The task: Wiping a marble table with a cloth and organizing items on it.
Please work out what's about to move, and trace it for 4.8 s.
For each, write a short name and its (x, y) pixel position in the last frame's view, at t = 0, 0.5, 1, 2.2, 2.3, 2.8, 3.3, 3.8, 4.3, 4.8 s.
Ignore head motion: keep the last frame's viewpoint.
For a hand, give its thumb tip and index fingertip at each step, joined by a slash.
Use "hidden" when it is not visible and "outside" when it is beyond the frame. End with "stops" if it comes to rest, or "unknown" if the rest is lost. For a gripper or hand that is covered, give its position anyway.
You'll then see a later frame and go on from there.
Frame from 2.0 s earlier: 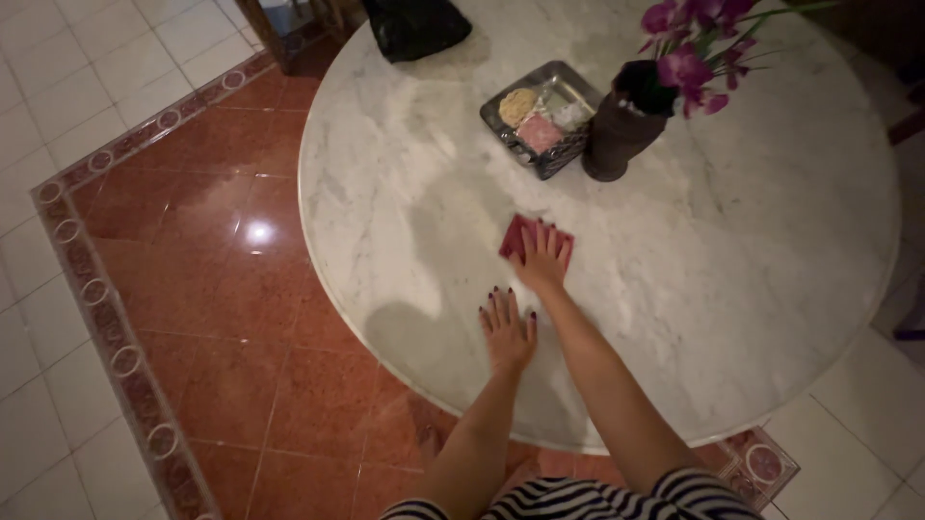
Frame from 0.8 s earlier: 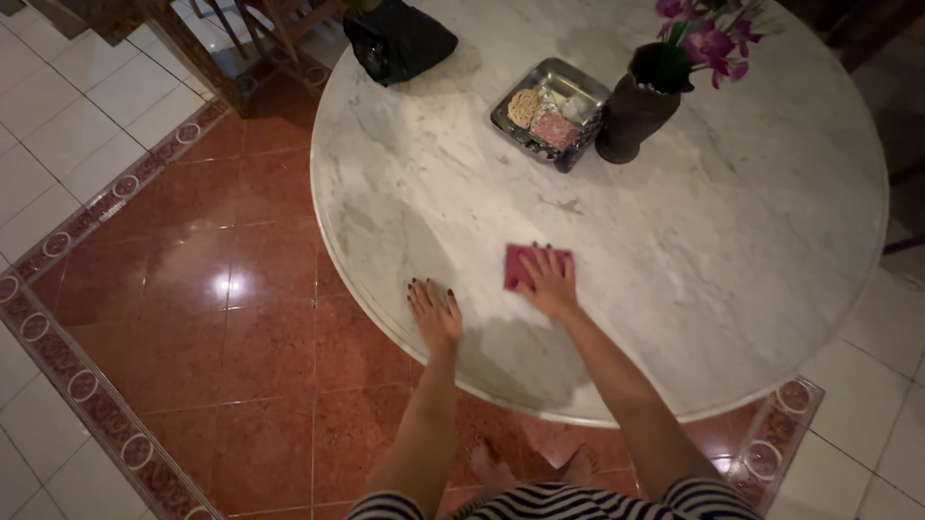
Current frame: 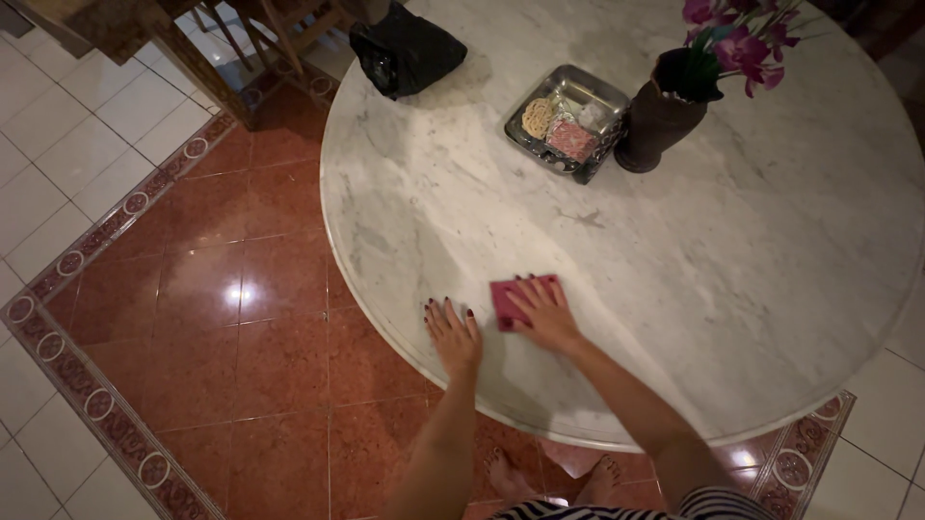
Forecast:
dark pink cloth: (526, 302) (548, 213) (514, 202) (477, 287) (489, 280) (490, 214) (441, 223) (454, 200) (416, 201) (541, 228)
left hand: (467, 313)/(444, 297) (477, 309)/(453, 292) (483, 306)/(457, 288) (476, 314)/(448, 296) (474, 312)/(446, 295) (411, 284)/(383, 275) (386, 245)/(364, 230) (329, 231)/(312, 217) (346, 227)/(329, 211) (397, 211)/(383, 189)
right hand: (511, 325)/(509, 290) (525, 229)/(533, 196) (488, 209)/(499, 184) (472, 311)/(456, 287) (477, 305)/(466, 275) (467, 224)/(472, 198) (413, 231)/(413, 201) (415, 195)/(434, 171) (378, 205)/(388, 180) (500, 213)/(524, 198)

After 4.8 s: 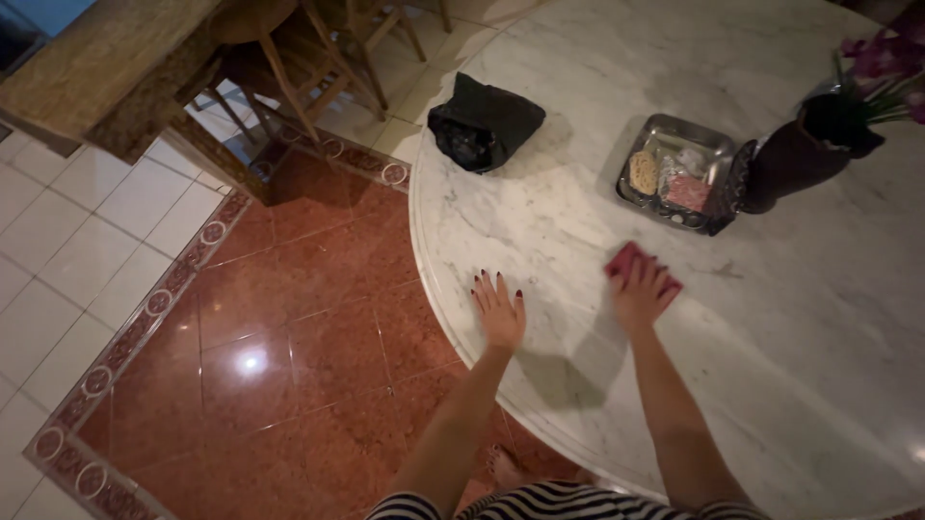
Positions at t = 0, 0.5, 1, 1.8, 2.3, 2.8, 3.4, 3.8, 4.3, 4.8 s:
dark pink cloth: (643, 276) (625, 261) (621, 298) (614, 233) (616, 226) (616, 226) (616, 226) (616, 226) (619, 212) (711, 245)
metal tray: (676, 173) (676, 173) (681, 165) (589, 132) (578, 160) (581, 167) (587, 178) (587, 177) (577, 175) (578, 182)
dark patterned wallet: (730, 188) (730, 188) (730, 188) (730, 188) (720, 160) (719, 166) (829, 264) (825, 217) (857, 209) (857, 209)
pink snack packet: (687, 192) (687, 192) (687, 192) (605, 162) (597, 185) (600, 194) (605, 206) (604, 204) (595, 204) (596, 209)
round tan wrapped cracker: (643, 172) (643, 172) (643, 172) (561, 135) (552, 164) (555, 171) (561, 181) (560, 179) (550, 180) (552, 186)
left hand: (519, 294)/(496, 272) (607, 267)/(592, 240) (669, 209)/(637, 206) (572, 180)/(552, 178) (564, 205)/(545, 207) (567, 214)/(549, 214) (572, 224)/(552, 223) (570, 223)/(551, 224) (561, 226)/(539, 227) (562, 231)/(545, 231)
right hand: (618, 275)/(639, 255) (606, 265)/(623, 238) (625, 312)/(622, 281) (624, 240)/(621, 218) (660, 180)/(694, 160) (700, 211)/(727, 173) (839, 300)/(837, 284) (805, 247)/(832, 237) (593, 230)/(592, 205) (690, 241)/(701, 217)

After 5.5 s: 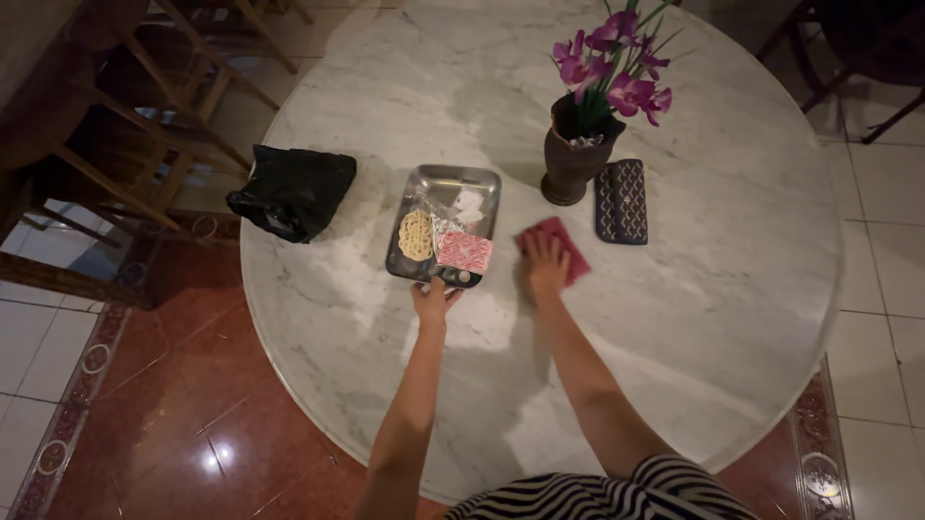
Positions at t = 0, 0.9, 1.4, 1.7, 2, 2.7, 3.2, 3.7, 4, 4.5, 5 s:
dark pink cloth: (552, 251) (786, 425) (625, 264) (617, 260) (607, 294) (534, 273) (535, 240) (557, 262) (550, 262) stops
metal tray: (444, 224) (480, 231) (463, 214) (465, 209) (468, 204) (481, 190) (486, 180) (488, 172) stops
dark patterned wallet: (622, 201) (622, 201) (619, 194) (618, 196) (627, 225) (540, 202) (542, 172) stops
pink snack packet: (464, 251) (496, 260) (484, 236) (487, 229) (492, 222) (502, 211) (510, 199) (516, 191) (504, 181) (499, 164) (499, 171)
round tan wrapped cracker: (416, 234) (451, 237) (437, 225) (440, 220) (444, 215) (455, 201) (463, 191) (467, 175) stops
left hand: (438, 276)/(425, 276) (468, 280)/(456, 276) (463, 260)/(446, 262) (470, 252)/(454, 254) (476, 245)/(458, 248) (487, 229)/(471, 231) (496, 222)/(483, 232) (519, 214)/(512, 179) (501, 180)/(501, 168) (512, 179)/(503, 167) (520, 179)/(494, 156)
right hand: (522, 260)/(524, 233) (771, 381)/(801, 396) (632, 232)/(659, 236) (618, 231)/(635, 243) (627, 263)/(647, 262) (541, 245)/(556, 238) (543, 204)/(562, 196) (552, 243)/(562, 237) (537, 252)/(546, 238) stops

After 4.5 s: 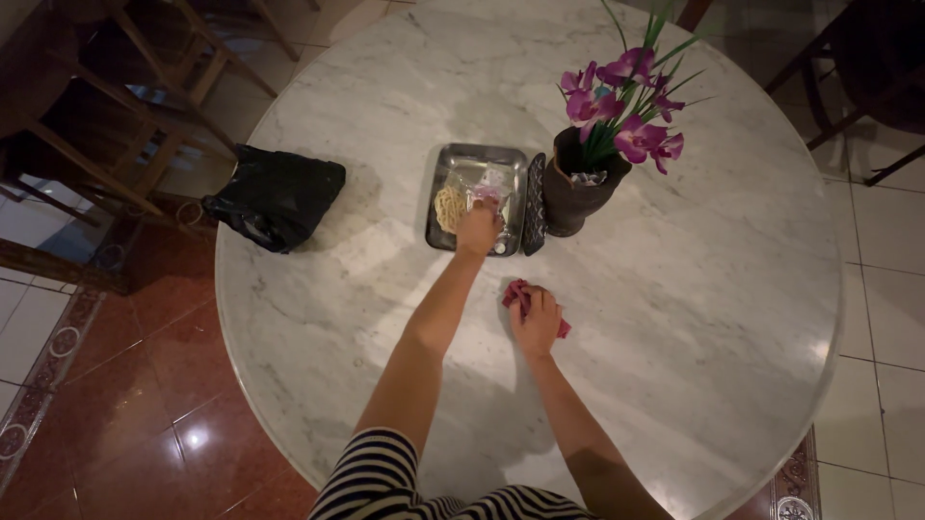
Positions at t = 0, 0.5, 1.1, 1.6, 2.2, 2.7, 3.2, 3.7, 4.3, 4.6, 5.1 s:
dark pink cloth: (532, 305) (531, 303) (532, 307) (533, 308) (544, 306) (423, 323) (408, 309) (341, 353) (281, 374) (324, 403) (359, 295)
pink snack packet: (488, 196) (489, 201) (490, 220) stops
round tan wrapped cracker: (449, 208) (449, 208) (451, 212) (470, 192) (446, 198) stops
left hand: (498, 216)/(491, 202) (508, 215)/(483, 188) (457, 227)/(429, 225) (479, 210)/(471, 200) (459, 218)/(427, 200) (368, 324)/(353, 311) (305, 370)/(291, 353) (294, 366)/(287, 347) (221, 421)/(208, 401) (213, 423)/(199, 404) (193, 403)/(180, 392)
right hand: (516, 299)/(525, 288) (516, 299)/(526, 287) (515, 302)/(525, 288) (518, 301)/(527, 289) (530, 298)/(540, 287) (398, 343)/(391, 325) (374, 322)/(389, 293) (325, 380)/(322, 352) (263, 397)/(264, 368) (318, 426)/(306, 403) (337, 304)/(342, 280)

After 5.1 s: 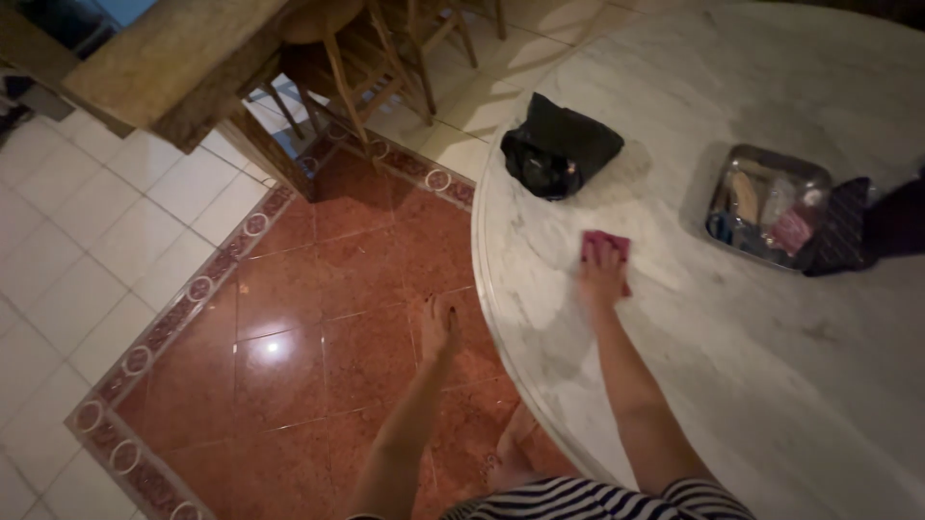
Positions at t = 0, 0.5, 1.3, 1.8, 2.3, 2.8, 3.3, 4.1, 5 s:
dark pink cloth: (606, 259) (585, 244) (676, 238) (536, 223) (679, 210) (516, 174) (686, 246) (559, 137) (615, 130)
black plastic bag: (559, 147) (559, 147) (559, 132) (529, 116) (454, 135) (445, 139) (463, 124) (498, 97) (515, 93)
left hand: (452, 306)/(444, 293) (508, 234)/(502, 215) (573, 151)/(570, 153) (499, 133)/(497, 129) (417, 160)/(420, 166) (407, 160)/(411, 165) (417, 137)/(423, 144) (455, 108)/(461, 112) (469, 102)/(474, 101)
right hand: (581, 261)/(591, 240) (568, 252)/(566, 228) (651, 236)/(667, 217) (521, 231)/(514, 209) (654, 205)/(672, 189) (496, 185)/(496, 166) (666, 233)/(694, 225) (543, 145)/(560, 124) (601, 130)/(619, 113)

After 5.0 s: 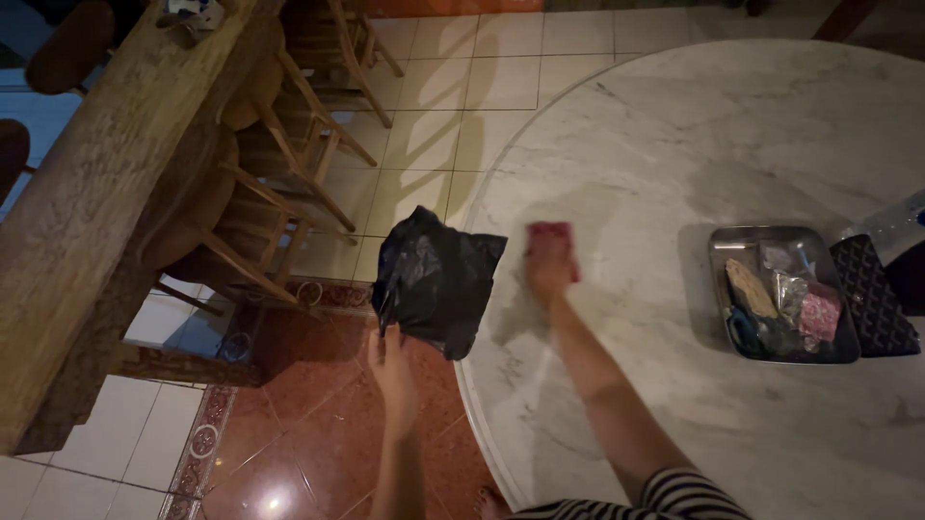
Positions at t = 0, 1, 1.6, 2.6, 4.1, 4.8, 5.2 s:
dark pink cloth: (551, 250) (647, 269) (519, 239) (532, 235) (640, 196) (564, 182) (712, 220)
black plastic bag: (435, 282) (443, 229) (388, 203) (400, 187) (495, 144) (496, 122) (480, 85)
left hand: (389, 328)/(394, 319) (394, 259)/(395, 258) (342, 230)/(345, 234) (355, 215)/(359, 217) (442, 162)/(447, 164) (441, 141)/(446, 147) (430, 101)/(434, 104)
right hand: (536, 255)/(547, 232) (621, 258)/(643, 241) (501, 246)/(509, 227) (513, 248)/(516, 223) (620, 194)/(631, 178) (532, 197)/(537, 176) (684, 204)/(711, 193)

